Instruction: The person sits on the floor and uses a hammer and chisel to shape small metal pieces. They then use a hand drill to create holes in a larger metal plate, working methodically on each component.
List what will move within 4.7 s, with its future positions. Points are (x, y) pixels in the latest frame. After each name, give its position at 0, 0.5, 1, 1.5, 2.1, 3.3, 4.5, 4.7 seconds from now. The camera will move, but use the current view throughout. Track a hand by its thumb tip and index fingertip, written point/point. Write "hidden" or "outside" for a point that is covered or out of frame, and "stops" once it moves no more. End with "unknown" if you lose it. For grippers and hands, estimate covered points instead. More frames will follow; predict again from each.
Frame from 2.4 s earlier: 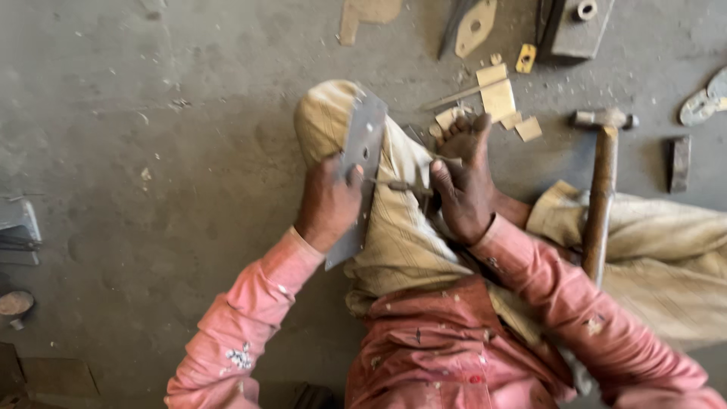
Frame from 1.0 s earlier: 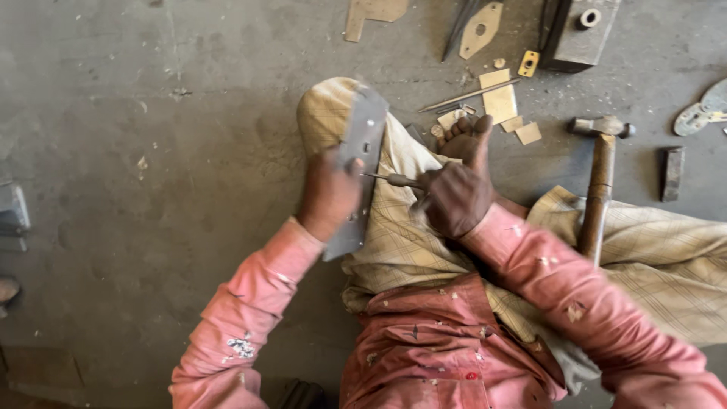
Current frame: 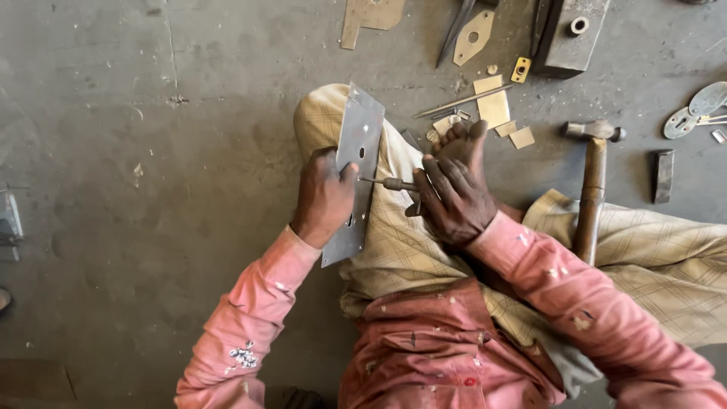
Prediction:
grey rectangular metal plate with holes: (353, 176) (353, 170) (358, 173) (358, 168) (360, 175) (401, 192) (405, 185) (406, 187)
T-handle tap wrench (hand drill): (399, 185) (396, 178) (399, 181) (402, 181) (402, 188) (409, 218) (414, 231) (413, 232)
left hand: (354, 159)/(347, 156) (358, 158)/(349, 154) (362, 159)/(351, 156) (360, 160)/(350, 155) (358, 163)/(354, 160) (399, 188)/(408, 166) (370, 210)/(360, 204) (370, 210)/(360, 206)
right hand: (415, 191)/(425, 168) (411, 186)/(420, 159) (409, 177)/(415, 145) (414, 196)/(415, 149) (422, 195)/(406, 165) (430, 226)/(406, 205) (398, 233)/(401, 223) (394, 235)/(405, 225)

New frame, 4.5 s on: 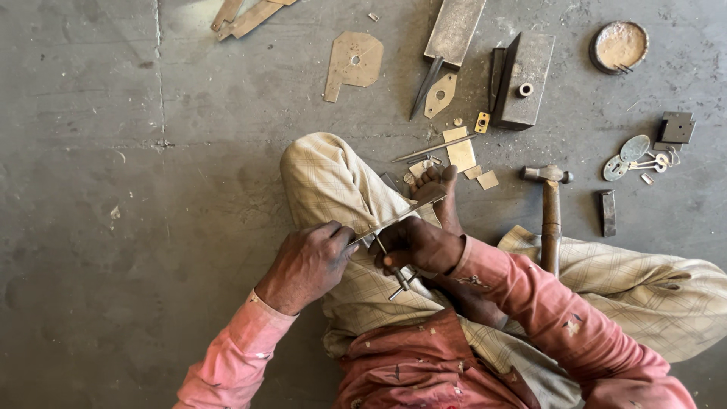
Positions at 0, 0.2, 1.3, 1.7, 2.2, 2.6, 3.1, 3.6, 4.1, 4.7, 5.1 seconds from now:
grey rectangular metal plate with holes: (386, 225) (387, 226) (389, 218) (347, 194) (339, 182) (348, 175) (359, 158) (360, 155) stops
T-handle tap wrench (hand drill): (394, 268) (393, 270) (396, 261) (393, 263) (371, 248) (354, 248) (366, 225) (365, 220) (370, 218) (363, 215) (368, 222)
left hand: (354, 248)/(345, 243) (355, 249)/(346, 245) (355, 243)/(345, 236) (330, 227)/(318, 214) (320, 233)/(307, 221) (325, 225)/(312, 216) (332, 208)/(329, 190) (334, 203)/(323, 191) (335, 206)/(328, 184) (332, 203)/(326, 184) (334, 200)/(328, 186)
right hand: (380, 271)/(382, 261) (375, 272)/(385, 263) (382, 276)/(394, 256) (380, 259)/(374, 255) (365, 254)/(364, 239) (353, 254)/(347, 235) (356, 234)/(353, 214) (365, 240)/(360, 217) (370, 229)/(368, 213) (358, 230)/(359, 211) (362, 243)/(360, 209)

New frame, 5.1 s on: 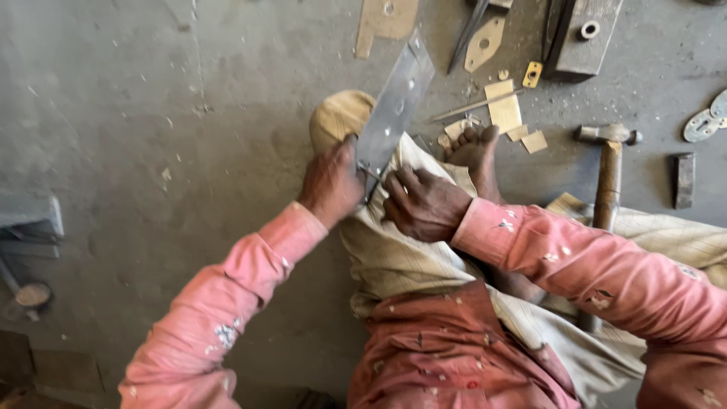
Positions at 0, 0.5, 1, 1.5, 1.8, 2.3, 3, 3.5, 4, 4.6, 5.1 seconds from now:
T-handle tap wrench (hand drill): (394, 189) (394, 188) (398, 180) (403, 180) (397, 177) (405, 177) (406, 177) (407, 181) (403, 177) (401, 184) (405, 186)
right hand: (387, 211)/(387, 174) (389, 219)/(397, 175) (398, 179)/(406, 161) (414, 181)/(422, 174) (411, 212)/(432, 167) (427, 183)/(437, 175) (432, 164)/(438, 160) (412, 188)/(425, 166) (414, 200)/(430, 178) (415, 183)/(427, 179) (419, 185)/(427, 186)

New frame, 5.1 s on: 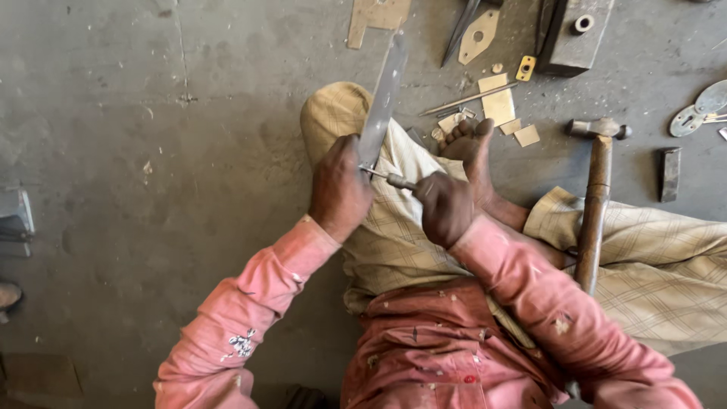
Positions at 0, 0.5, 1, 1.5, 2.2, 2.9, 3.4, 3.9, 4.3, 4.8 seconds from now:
grey rectangular metal plate with holes: (382, 109) (381, 111) (385, 107) (387, 110) (393, 111) (416, 124) (432, 149) (439, 143) (444, 149) (442, 148)
T-handle tap wrench (hand drill): (401, 183) (400, 179) (406, 182) (403, 182) (405, 190) (403, 207) (406, 224) (408, 223) (410, 230) (415, 226)
left hand: (361, 172)/(360, 148) (364, 162)/(359, 143) (360, 170)/(362, 148) (363, 169)/(362, 147) (364, 172)/(368, 145) (369, 172)/(378, 148) (379, 186)/(394, 164) (386, 189)/(396, 162) stops
right hand: (416, 182)/(423, 182) (421, 165)/(424, 175) (423, 175)/(417, 181) (418, 200)/(420, 159) (412, 225)/(424, 163) (424, 217)/(401, 204) (398, 230)/(400, 209) (397, 235)/(402, 220) (402, 230)/(402, 211) (401, 234)/(400, 216)

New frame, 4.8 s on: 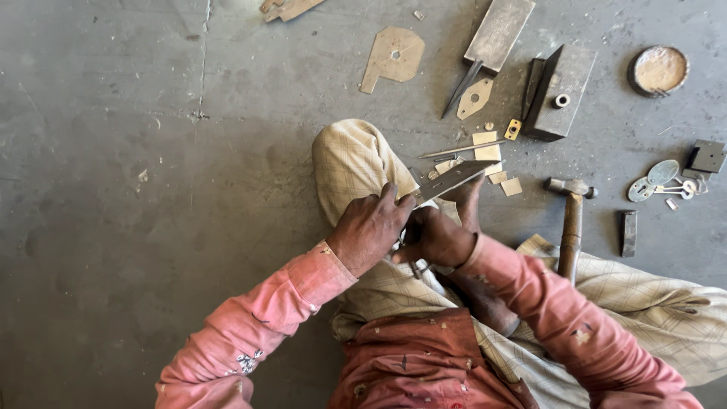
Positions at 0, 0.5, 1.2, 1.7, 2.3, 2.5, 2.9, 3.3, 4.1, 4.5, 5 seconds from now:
grey rectangular metal plate with holes: (443, 184) (397, 193) (361, 201) (344, 212) (351, 210) (350, 212) (354, 214) (354, 213) (353, 209) (352, 210) (357, 206)
T-handle tap wrench (hand drill): (410, 254) (417, 254) (478, 242) (455, 235) (397, 206) (397, 204) (398, 210) (402, 206) stops
left hand: (393, 217)/(403, 197) (379, 204)/(388, 190) (393, 210)/(380, 186) (361, 191)/(347, 164) (365, 185)/(360, 180) (367, 185)/(364, 178) (369, 186)/(366, 174) (369, 182)/(368, 175) (366, 179)/(367, 169) stops
right hand: (397, 261)/(396, 245) (396, 264)/(405, 260) (471, 236)/(462, 236) (446, 243)/(441, 218) (391, 213)/(386, 193) (397, 214)/(388, 192) (400, 215)/(394, 197) (397, 218)/(387, 197) (388, 217)/(383, 193) (410, 217)/(410, 192) (390, 209)/(387, 190)

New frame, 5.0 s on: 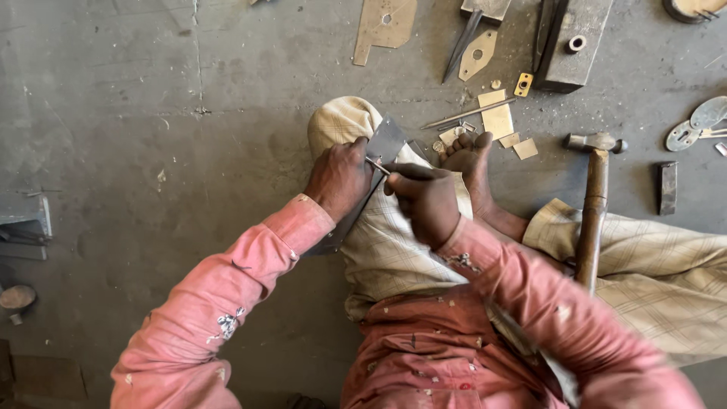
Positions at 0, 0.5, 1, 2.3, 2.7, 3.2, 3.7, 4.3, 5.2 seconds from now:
T-handle tap wrench (hand drill): (400, 182) (401, 181) (400, 181) (415, 175) (413, 168) (405, 169) (407, 168) (400, 164) (409, 172)
left hand: (368, 159)/(364, 149) (366, 157)/(364, 148) (367, 158)/(365, 151) (371, 185)/(369, 145) (367, 180)/(370, 139) (361, 175)/(361, 138) (365, 181)/(364, 142) (359, 177)/(359, 140) (368, 184)/(367, 146)
right hand: (387, 188)/(386, 169) (392, 203)/(389, 171) (397, 207)/(405, 163) (441, 155)/(462, 129) (439, 171)/(439, 164) (422, 194)/(434, 164) (425, 189)/(442, 149) (423, 188)/(439, 146) (435, 156)/(446, 132)

